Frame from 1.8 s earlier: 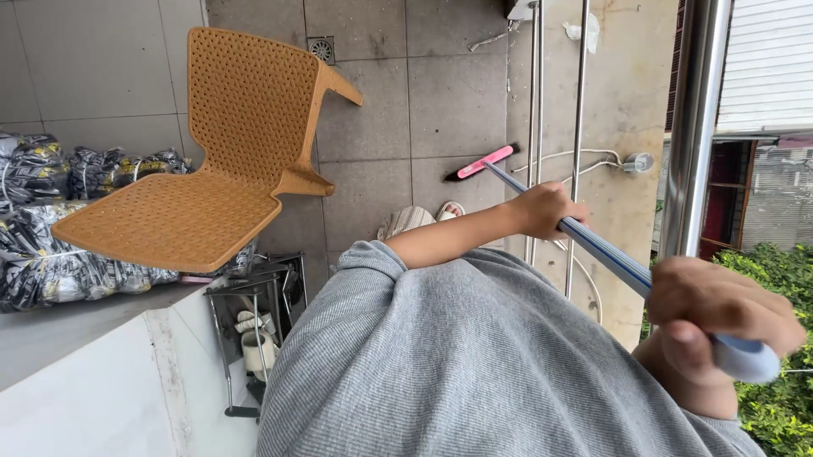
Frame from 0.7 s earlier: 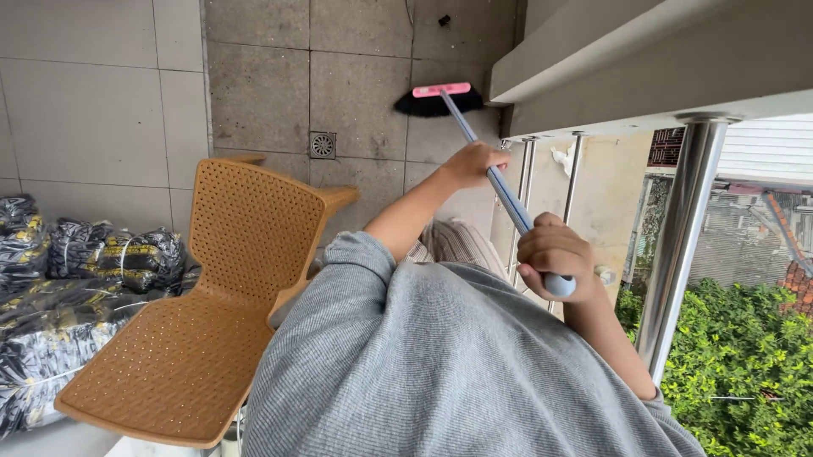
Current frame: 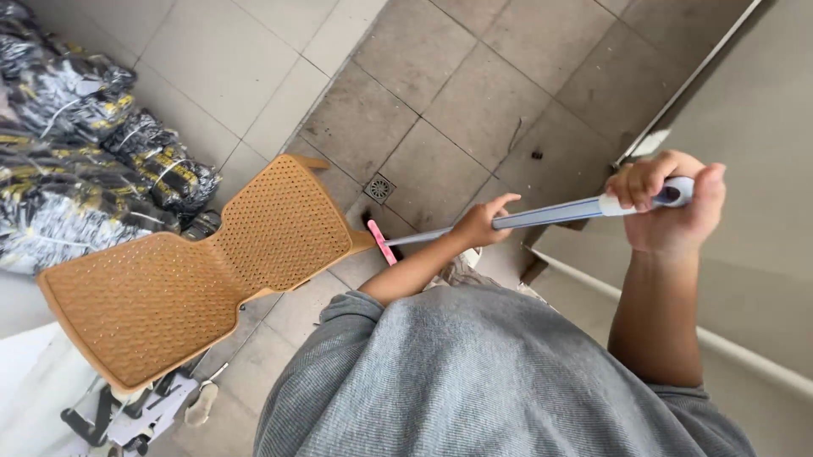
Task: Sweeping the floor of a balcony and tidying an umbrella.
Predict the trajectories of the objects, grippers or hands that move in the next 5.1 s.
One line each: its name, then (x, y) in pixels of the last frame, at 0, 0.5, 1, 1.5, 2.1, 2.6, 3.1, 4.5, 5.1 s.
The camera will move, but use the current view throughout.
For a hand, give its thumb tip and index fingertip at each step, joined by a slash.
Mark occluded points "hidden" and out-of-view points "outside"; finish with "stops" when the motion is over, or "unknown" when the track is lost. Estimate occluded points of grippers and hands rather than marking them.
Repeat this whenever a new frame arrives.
pink broom with blue handle: (508, 221) (546, 161) (434, 77) (462, 18) outside outside outside outside outside
left hand: (512, 227)/(522, 208) (563, 159)/(555, 160) (456, 101)/(452, 100) (480, 39)/(470, 36) (404, 26)/(402, 15) outside outside outside outside
right hand: (749, 178)/(663, 210) (648, 222)/(651, 228) outside/(542, 13) outside outside outside outside outside outside

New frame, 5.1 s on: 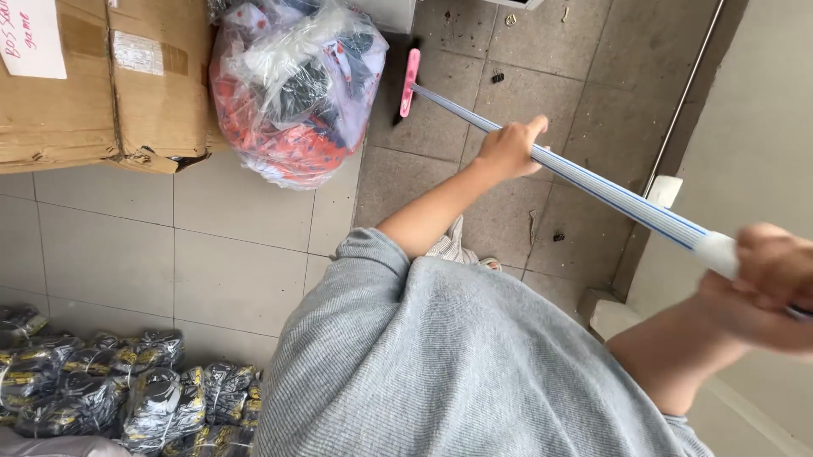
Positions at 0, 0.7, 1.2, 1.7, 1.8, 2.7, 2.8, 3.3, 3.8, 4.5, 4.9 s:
pink broom with blue handle: (541, 155) (582, 182) (560, 174) (643, 365) (626, 354) outside outside outside (774, 300) outside outside
left hand: (545, 151)/(540, 131) (583, 171)/(579, 175) (546, 150)/(545, 157) (602, 358)/(608, 353) (572, 348)/(581, 346) outside (605, 435)/(609, 423) (671, 433)/(676, 426) (701, 277)/(705, 273) (752, 330)/(752, 322) (791, 250)/(798, 242)
right hand: outside/(775, 288) (758, 427)/(729, 420) (637, 329)/(644, 338) outside outside outside outside outside outside outside outside

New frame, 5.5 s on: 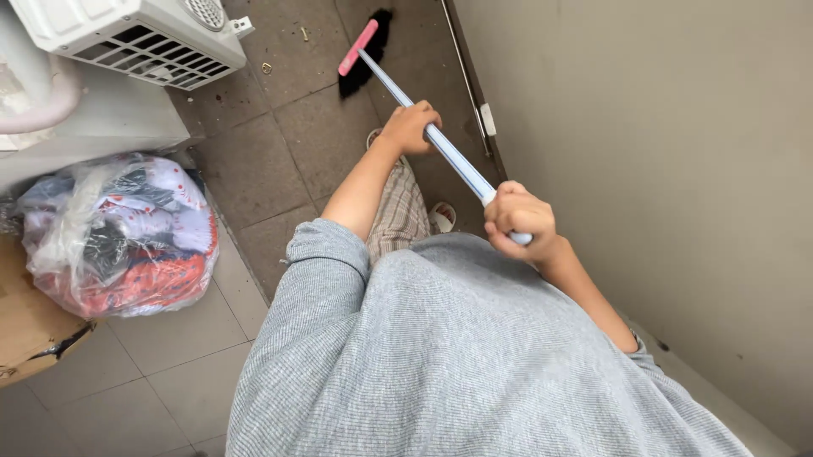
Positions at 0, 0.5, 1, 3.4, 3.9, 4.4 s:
pink broom with blue handle: (434, 136) outside outside outside outside outside
left hand: (444, 148)/(444, 133) (473, 24)/(476, 12) outside outside outside outside
right hand: (493, 229)/(515, 239) outside outside unknown

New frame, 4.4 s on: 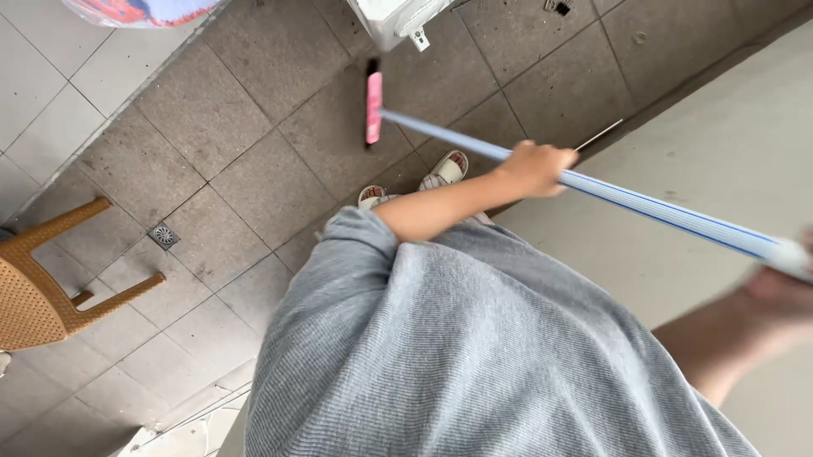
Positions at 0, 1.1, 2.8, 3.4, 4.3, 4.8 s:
pink broom with blue handle: (569, 179) (487, 220) (585, 148) (732, 89) (708, 155) (733, 152)
left hand: (559, 182)/(554, 170) (461, 228)/(469, 220) (676, 99)/(666, 98) outside (777, 145)/(788, 131) outside
right hand: (812, 222)/(775, 228) (647, 330)/(625, 335) outside outside outside outside

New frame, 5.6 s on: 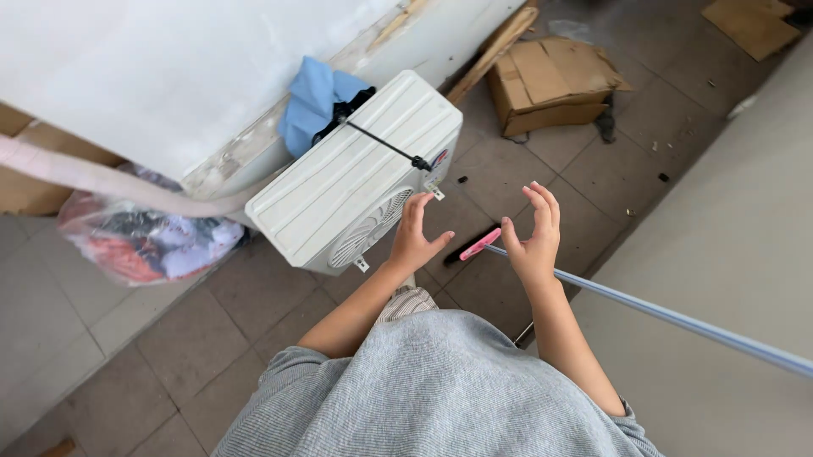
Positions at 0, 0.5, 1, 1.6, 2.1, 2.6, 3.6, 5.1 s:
blue folding umbrella: (333, 112) (320, 101) (313, 89) (292, 88) (369, 109) (392, 142) (301, 65) (252, 65)
left hand: (452, 235)/(432, 194) (353, 180)/(342, 161) (323, 153)/(316, 145) (223, 73)/(231, 73) (353, 118)/(335, 105) (335, 140)/(330, 116) (314, 51)/(285, 27) (245, 34)/(240, 33)
right hand: (506, 220)/(525, 190) (395, 156)/(393, 134) (381, 169)/(388, 176) (387, 189)/(390, 186) (382, 103)/(385, 13) (402, 146)/(377, 111) (366, 21)/outside (349, 113)/(340, 114)

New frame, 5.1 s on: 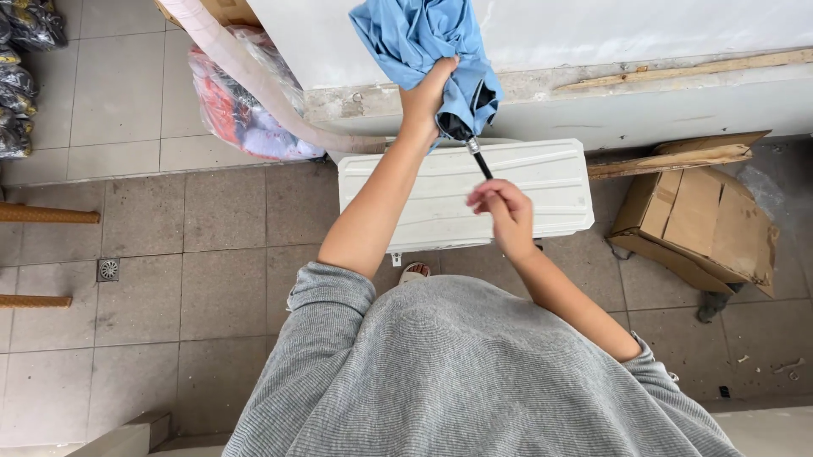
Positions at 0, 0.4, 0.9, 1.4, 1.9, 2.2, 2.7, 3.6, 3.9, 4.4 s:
blue folding umbrella: (438, 63) (421, 69) (387, 43) (372, 14) (420, 28) (437, 28) (459, 6) (440, 46) (431, 47) (428, 30)
left hand: (456, 62)/(452, 51) (443, 76)/(430, 62) (406, 33)/(394, 18) outside outside outside outside (447, 53)/(457, 44) (447, 60)/(448, 36) (441, 25)/(436, 13)
right hand: (492, 192)/(482, 185) (455, 185)/(452, 198) (462, 219)/(464, 239) (472, 189)/(465, 218) (523, 99)/(526, 115) (538, 53)/(538, 67) outside (464, 54)/(470, 46) (502, 41)/(510, 40) (422, 86)/(429, 87)

